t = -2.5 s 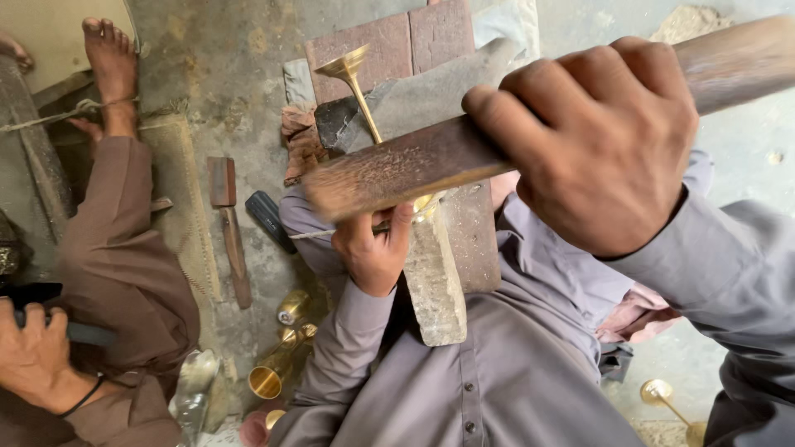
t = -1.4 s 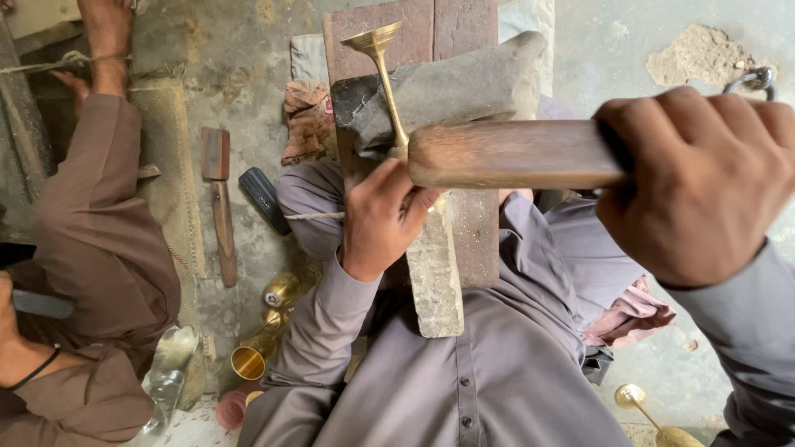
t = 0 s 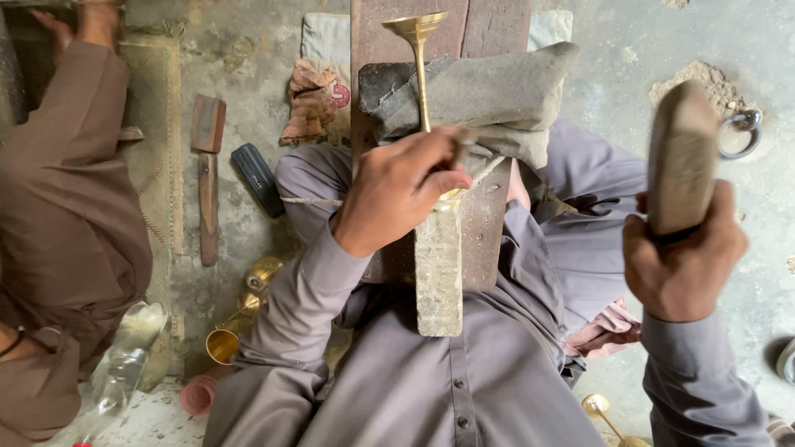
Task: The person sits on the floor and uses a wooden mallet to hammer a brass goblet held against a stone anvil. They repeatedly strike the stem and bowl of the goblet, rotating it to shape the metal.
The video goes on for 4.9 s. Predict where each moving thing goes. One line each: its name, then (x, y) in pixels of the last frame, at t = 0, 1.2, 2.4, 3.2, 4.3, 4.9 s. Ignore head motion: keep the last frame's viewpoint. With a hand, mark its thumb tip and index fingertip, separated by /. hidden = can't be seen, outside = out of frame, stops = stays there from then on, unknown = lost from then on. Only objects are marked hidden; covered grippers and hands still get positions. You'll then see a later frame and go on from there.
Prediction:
flat wooden mallet stick: (677, 199) (648, 197) (619, 282) (643, 279) (601, 95) (613, 113)
small metal chisel: (455, 151) (424, 144) (514, 221) (515, 215) (445, 151) (443, 148)
left hand: (475, 177)/(469, 136) (441, 158)/(425, 123) (486, 209)/(526, 214) (479, 198)/(522, 206) (458, 177)/(446, 139) (457, 171)/(444, 139)
right hand: (645, 218)/(671, 188) (653, 195)/(666, 167) (579, 256)/(620, 248) (582, 265)/(631, 250) (615, 114)/(635, 113) (662, 147)/(665, 117)

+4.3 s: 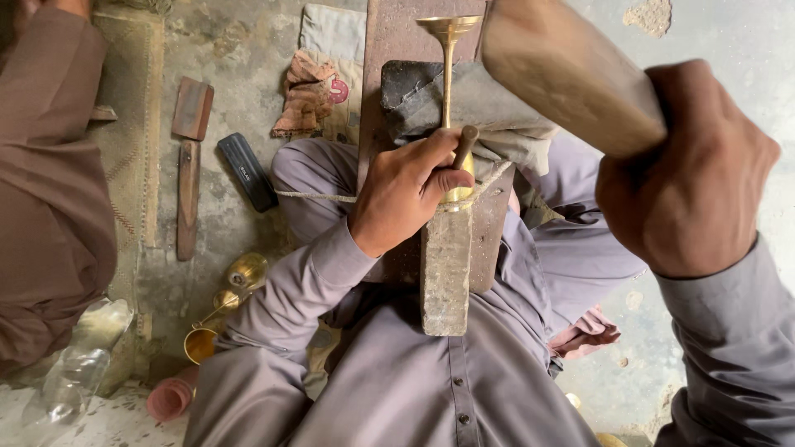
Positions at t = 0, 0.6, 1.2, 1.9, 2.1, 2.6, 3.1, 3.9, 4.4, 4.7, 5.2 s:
flat wooden mallet stick: (615, 109) (625, 126) (660, 243) (607, 211) (628, 195) (581, 121) (563, 121) (573, 125) (590, 201) (589, 242) (602, 166)
small metal chisel: (462, 150) (461, 147) (505, 187) (482, 182) (484, 183) (422, 171) (423, 172) (443, 174) (422, 165) (441, 148) (490, 161)
left hand: (472, 176)/(464, 139) (474, 170)/(462, 139) (482, 192)/(517, 169) (471, 198)/(487, 171) (469, 195)/(497, 161) (444, 183)/(428, 177) (434, 182)/(420, 179) (453, 187)/(449, 161) (444, 175)/(433, 150) (455, 169)/(453, 125) (495, 184)/(496, 141)
right hand: (626, 127)/(645, 128) (664, 160)/(673, 132) (620, 254)/(656, 241) (630, 210)/(626, 189) (623, 185)/(635, 173) (544, 102)/(580, 103) (513, 105)/(529, 100) (607, 128)/(611, 113) (581, 215)/(605, 197) (558, 263)/(589, 255) (581, 211)/(618, 164)

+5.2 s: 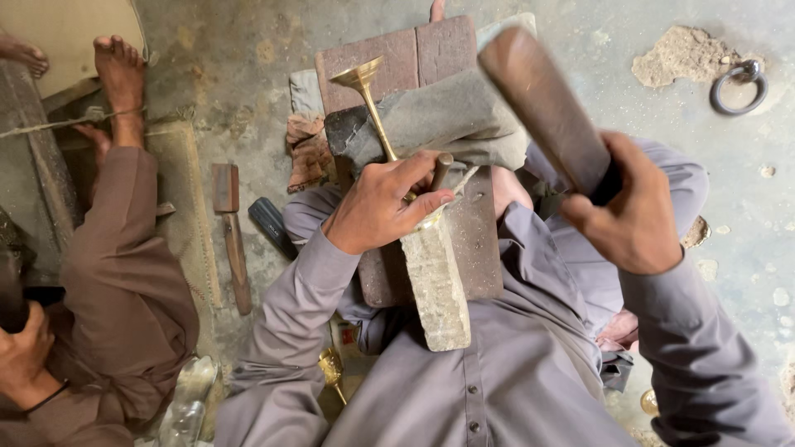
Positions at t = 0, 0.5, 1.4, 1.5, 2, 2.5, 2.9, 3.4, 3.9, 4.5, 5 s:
flat wooden mallet stick: (571, 143) (542, 131) (554, 121) (547, 119) (549, 118) (541, 159) (567, 114) (532, 101) (528, 108) (509, 105) (544, 229)
small metal chisel: (440, 175) (439, 171) (441, 163) (440, 163) (440, 161) (394, 151) (435, 169) (434, 166) (432, 169) (430, 164) (416, 161)
left hand: (451, 195)/(441, 155) (449, 194)/(443, 157) (448, 191)/(442, 154) (448, 191)/(441, 153) (449, 190)/(440, 158) (418, 174)/(404, 150) (444, 194)/(436, 151) (445, 194)/(435, 168) (444, 194)/(435, 166) (442, 189)/(439, 156) (436, 182)/(425, 160)
right hand: (565, 196)/(586, 137) (545, 157)/(559, 120) (543, 155)/(548, 129) (552, 153)/(560, 118) (548, 156)/(556, 115) (527, 205)/(562, 150) (544, 167)/(558, 130) (525, 146)/(536, 115) (522, 153)/(528, 126) (531, 150)/(531, 111) (541, 246)/(561, 219)

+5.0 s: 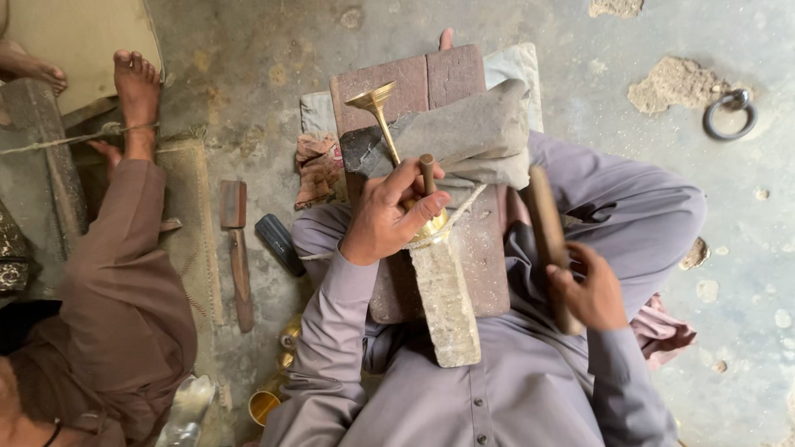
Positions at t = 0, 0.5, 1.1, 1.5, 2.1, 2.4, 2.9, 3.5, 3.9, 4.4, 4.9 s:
flat wooden mallet stick: (551, 248) (536, 273) (524, 254) (562, 220) (499, 154) (521, 157) (539, 165) (532, 170) (562, 126) (534, 132) (526, 151)
small metal chisel: (429, 178) (421, 174) (383, 207) (421, 203) (423, 197) (425, 196) (428, 199) (403, 189) (429, 192) (432, 183) (436, 182)
left hand: (447, 197)/(438, 177) (439, 193)/(429, 173) (412, 215)/(392, 199) (441, 210)/(422, 191) (440, 210)/(421, 200) (442, 208)/(421, 201) (446, 210)/(421, 205) (430, 200)/(415, 186) (443, 203)/(430, 185) (447, 201)/(431, 180) (447, 202)/(434, 177)
right hand: (548, 265)/(567, 239) (540, 271)/(522, 225) (510, 240)/(543, 209) (543, 238)/(575, 208) (545, 160)/(528, 112) (543, 171)/(539, 123) (543, 165)/(537, 124) (544, 187)/(561, 143) (543, 186)/(580, 111) (567, 163)/(562, 117) (560, 162)/(561, 132)

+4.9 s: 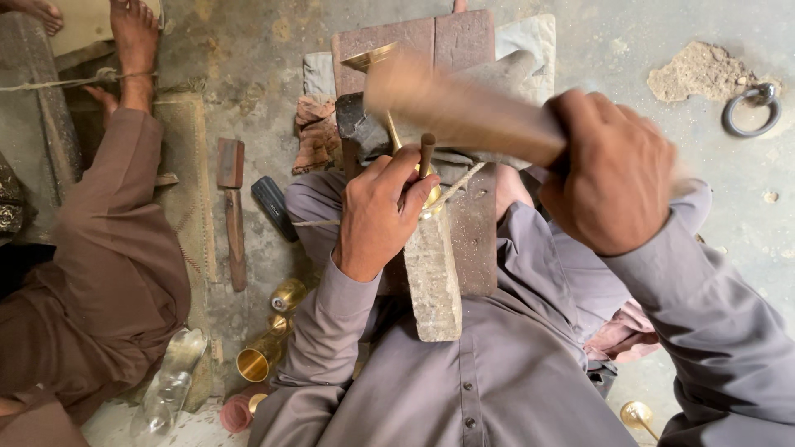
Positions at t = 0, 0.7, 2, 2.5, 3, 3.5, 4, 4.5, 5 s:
flat wooden mallet stick: (522, 132) (550, 114) (530, 102) (541, 96) (479, 100) (483, 111) (502, 87) (495, 88) (487, 114)
small metal chisel: (425, 158) (421, 163) (428, 153) (400, 163) (400, 162) (406, 166) stops
left hand: (435, 180)/(422, 153) (437, 176)/(416, 155) (436, 177)/(423, 142) (421, 182)/(401, 162) stops
right hand: (556, 146)/(561, 113) (567, 125)/(551, 88) (546, 124)/(546, 105) (517, 143)/(547, 94) (511, 102)/(501, 77) (534, 109)/(512, 85) (534, 101)/(504, 82) (512, 105)/(490, 75) (517, 129)/(507, 99)

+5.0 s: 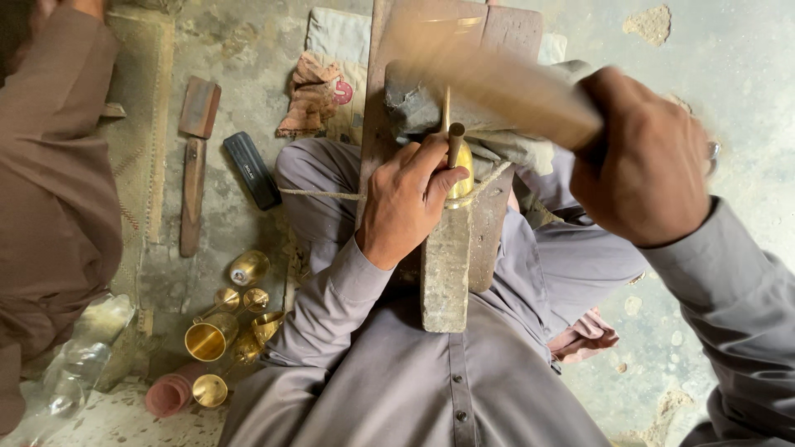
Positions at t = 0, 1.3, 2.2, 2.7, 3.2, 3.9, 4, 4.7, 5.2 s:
flat wooden mallet stick: (559, 114) (549, 116) (551, 112) (564, 146) (614, 199) (618, 248) (616, 249) (615, 238) (627, 243)
small metal chisel: (453, 149) (452, 154) (455, 154) (457, 166) (433, 172) (335, 220) (339, 220) (347, 211) (363, 199)
left hand: (469, 169)/(454, 143) (468, 171)/(449, 146) (469, 175)/(457, 147) (473, 180)/(454, 161) (452, 184)/(441, 169) (366, 229)/(342, 213) (370, 229)/(346, 212) (373, 220)/(358, 203) (394, 214)/(369, 191)
right hand: (582, 135)/(587, 104) (567, 128)/(597, 99) (561, 135)/(584, 116) (584, 152)/(598, 144) (601, 216)/(634, 204) (586, 253)/(588, 255) (582, 253)/(586, 254) (577, 240)/(579, 246) (591, 246)/(593, 251)

